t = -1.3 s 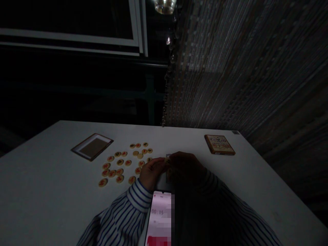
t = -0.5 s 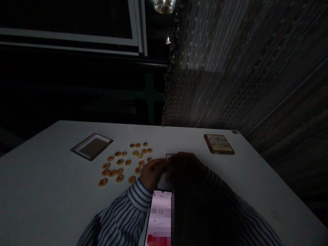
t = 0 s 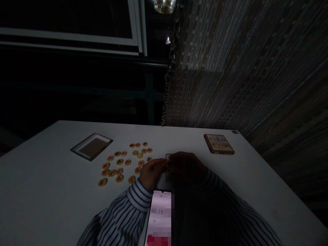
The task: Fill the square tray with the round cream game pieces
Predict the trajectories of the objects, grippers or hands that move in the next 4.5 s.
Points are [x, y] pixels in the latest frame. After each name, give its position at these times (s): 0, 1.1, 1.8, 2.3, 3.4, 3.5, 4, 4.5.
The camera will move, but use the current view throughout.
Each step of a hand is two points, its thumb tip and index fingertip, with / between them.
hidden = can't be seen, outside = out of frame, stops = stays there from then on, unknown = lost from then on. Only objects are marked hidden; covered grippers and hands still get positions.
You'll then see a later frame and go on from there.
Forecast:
round cream game piece: [168, 161] [167, 160] [171, 158] [180, 154] hidden hidden hidden hidden

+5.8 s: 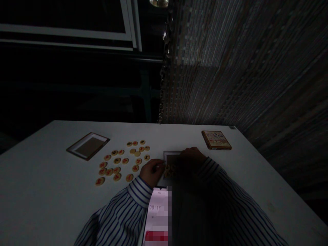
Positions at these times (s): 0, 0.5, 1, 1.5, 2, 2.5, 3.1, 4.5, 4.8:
round cream game piece: [117, 161] [117, 161] [117, 161] [117, 161] [117, 161] [117, 161] [117, 161] [117, 155] [119, 153]
left hand: [163, 165]/[165, 162] [161, 164]/[164, 162] [158, 160]/[159, 158] [143, 153]/[142, 150] [118, 154]/[118, 151] [93, 158]/[95, 155] [106, 164]/[110, 158] [115, 157]/[118, 151] [117, 156]/[119, 148]
right hand: [181, 162]/[181, 162] [185, 152]/[181, 149] [184, 149]/[180, 147] [185, 148]/[179, 144] [179, 149]/[175, 146] [162, 148]/[158, 145] [136, 152]/[134, 151] [129, 152]/[127, 152] [132, 150]/[129, 150]

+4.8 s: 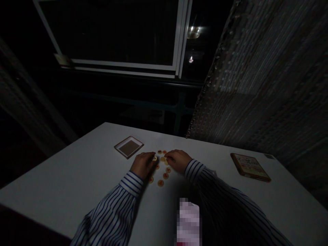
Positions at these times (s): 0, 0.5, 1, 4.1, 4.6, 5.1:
round cream game piece: [155, 159] [164, 159] [174, 163] [194, 173] stops
left hand: [155, 161]/[156, 154] [164, 163]/[166, 154] [175, 167]/[176, 159] [196, 176]/[192, 171] [195, 173]/[193, 172] [194, 173]/[194, 172]
right hand: [168, 159]/[164, 157] [180, 158]/[176, 155] [193, 160]/[188, 156] unknown

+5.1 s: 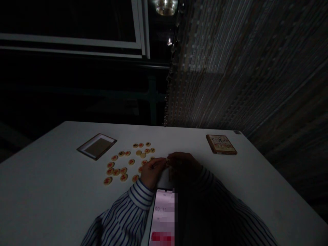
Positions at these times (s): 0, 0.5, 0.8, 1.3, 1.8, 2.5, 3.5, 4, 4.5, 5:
round cream game piece: [168, 161] [167, 161] [167, 161] [168, 160] [174, 156] hidden hidden hidden hidden hidden
left hand: [167, 161]/[167, 160] [166, 161]/[167, 160] [165, 161]/[166, 160] [166, 162]/[167, 160] [167, 166]/[168, 162] [166, 170]/[170, 165] stops

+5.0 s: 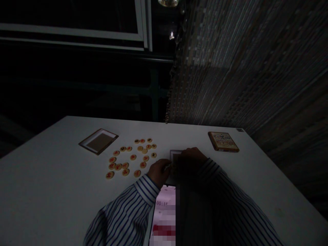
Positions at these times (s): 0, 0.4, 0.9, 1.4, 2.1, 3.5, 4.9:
round cream game piece: [150, 140] [150, 140] [150, 140] [150, 140] [150, 140] [150, 139] [162, 141]
left hand: [169, 167]/[172, 163] [168, 167]/[171, 162] [169, 166]/[171, 162] [168, 165]/[171, 162] [151, 154]/[152, 150] [150, 141]/[151, 137] [162, 143]/[163, 136]
right hand: [181, 163]/[183, 162] [184, 151]/[182, 150] [185, 150]/[182, 149] [184, 150]/[182, 149] [176, 142]/[172, 140] [160, 139]/[156, 138] [173, 142]/[167, 139]

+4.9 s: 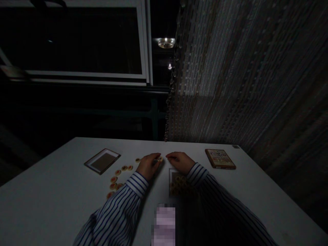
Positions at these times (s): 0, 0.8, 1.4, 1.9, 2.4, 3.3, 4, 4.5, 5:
round cream game piece: [160, 159] [167, 170] [169, 172] [169, 173] [169, 173] [169, 173] [169, 173] [173, 172] hidden
left hand: [160, 161]/[161, 155] [168, 172]/[168, 166] [168, 178]/[169, 170] [168, 179]/[169, 171] [169, 176]/[168, 172] [168, 175]/[167, 172] [166, 175]/[166, 172] [165, 178]/[167, 175] [166, 180]/[167, 176]
right hand: [170, 160]/[165, 157] [175, 169]/[172, 166] [173, 173]/[171, 171] unknown

